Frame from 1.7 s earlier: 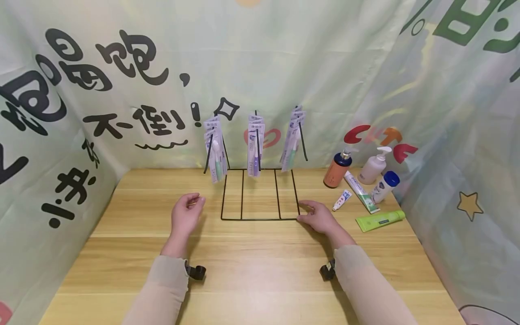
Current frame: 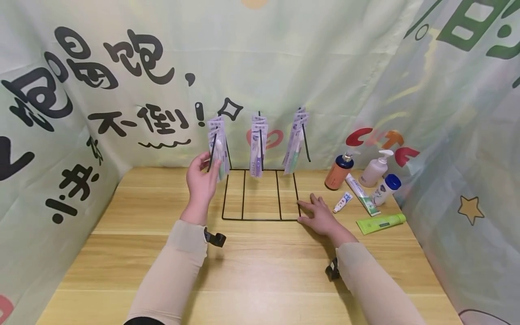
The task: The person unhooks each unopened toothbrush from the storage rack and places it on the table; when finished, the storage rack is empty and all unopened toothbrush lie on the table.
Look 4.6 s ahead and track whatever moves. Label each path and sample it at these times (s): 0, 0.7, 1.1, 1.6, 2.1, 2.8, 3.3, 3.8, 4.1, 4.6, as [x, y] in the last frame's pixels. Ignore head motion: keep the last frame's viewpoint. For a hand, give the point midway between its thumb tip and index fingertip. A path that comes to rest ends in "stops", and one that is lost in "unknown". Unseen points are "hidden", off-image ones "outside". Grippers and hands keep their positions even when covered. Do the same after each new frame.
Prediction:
packaged green toothbrush: [218, 154] [219, 155] [219, 157] [220, 160] [220, 167] [224, 173] [213, 184] [197, 188] [198, 189] [198, 195]
left hand: [218, 156] [222, 158] [223, 162] [223, 164] [222, 169] [222, 175] [213, 181] [198, 184] [197, 183] [199, 189]

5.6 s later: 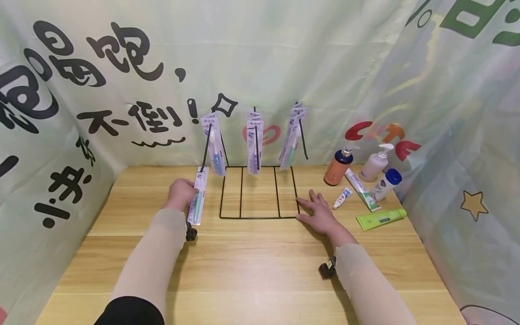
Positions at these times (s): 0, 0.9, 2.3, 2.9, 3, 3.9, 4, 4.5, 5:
packaged green toothbrush: [198, 196] [207, 210] stops
packaged blue toothbrush: [214, 148] [214, 148] [218, 147] [215, 149] [215, 151] [225, 162] [224, 167] [200, 194] [179, 193]
left hand: [199, 189] [203, 154] [220, 155] [217, 158] [217, 158] [221, 165] [221, 168] [198, 191] [178, 190]

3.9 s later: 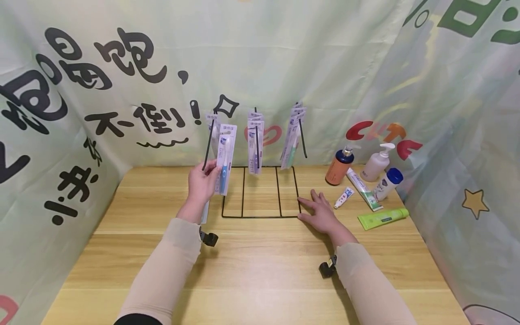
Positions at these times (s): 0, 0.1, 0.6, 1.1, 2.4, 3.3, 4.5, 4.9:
packaged blue toothbrush: [225, 161] [224, 165] [201, 191] [183, 191] stops
packaged green toothbrush: [214, 135] [214, 135] [214, 135] [214, 135] [214, 135] [218, 141] [227, 157] [213, 177]
left hand: [223, 164] [223, 168] [200, 191] [182, 190] [181, 183] [218, 149] [225, 158] [211, 174]

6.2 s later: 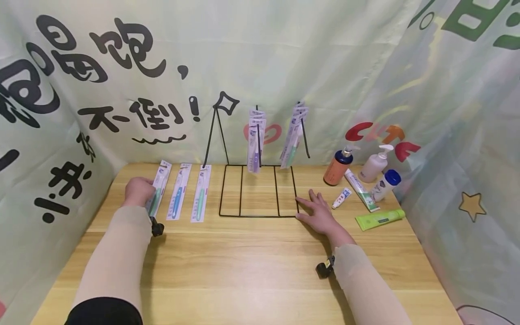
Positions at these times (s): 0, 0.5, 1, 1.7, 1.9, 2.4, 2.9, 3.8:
left hand: [154, 187] [156, 187] [168, 172] [238, 161] [248, 154] [255, 151] [259, 152] [260, 155]

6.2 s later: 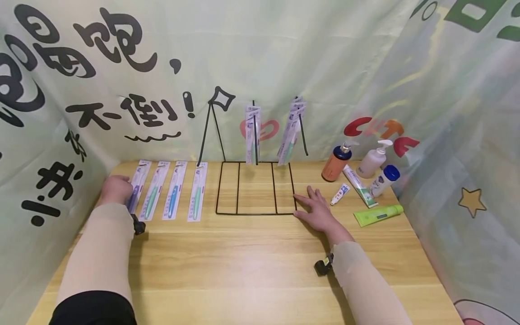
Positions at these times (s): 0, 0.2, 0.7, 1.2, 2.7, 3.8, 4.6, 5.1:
packaged green toothbrush: [252, 137] [252, 137] [252, 137] [252, 137] [257, 144] [247, 177] [187, 249] [204, 268]

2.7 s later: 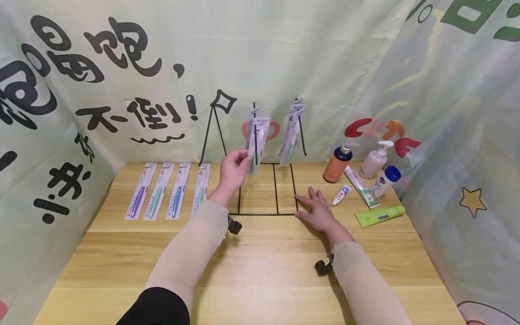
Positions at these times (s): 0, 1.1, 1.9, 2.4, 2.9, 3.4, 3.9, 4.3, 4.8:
packaged green toothbrush: [258, 145] [248, 177] [189, 247] [205, 266] [208, 267] [208, 272] stops
left hand: [254, 155] [242, 181] [188, 248] [206, 267] [205, 269] [221, 202] [245, 146] [251, 145] [257, 150]

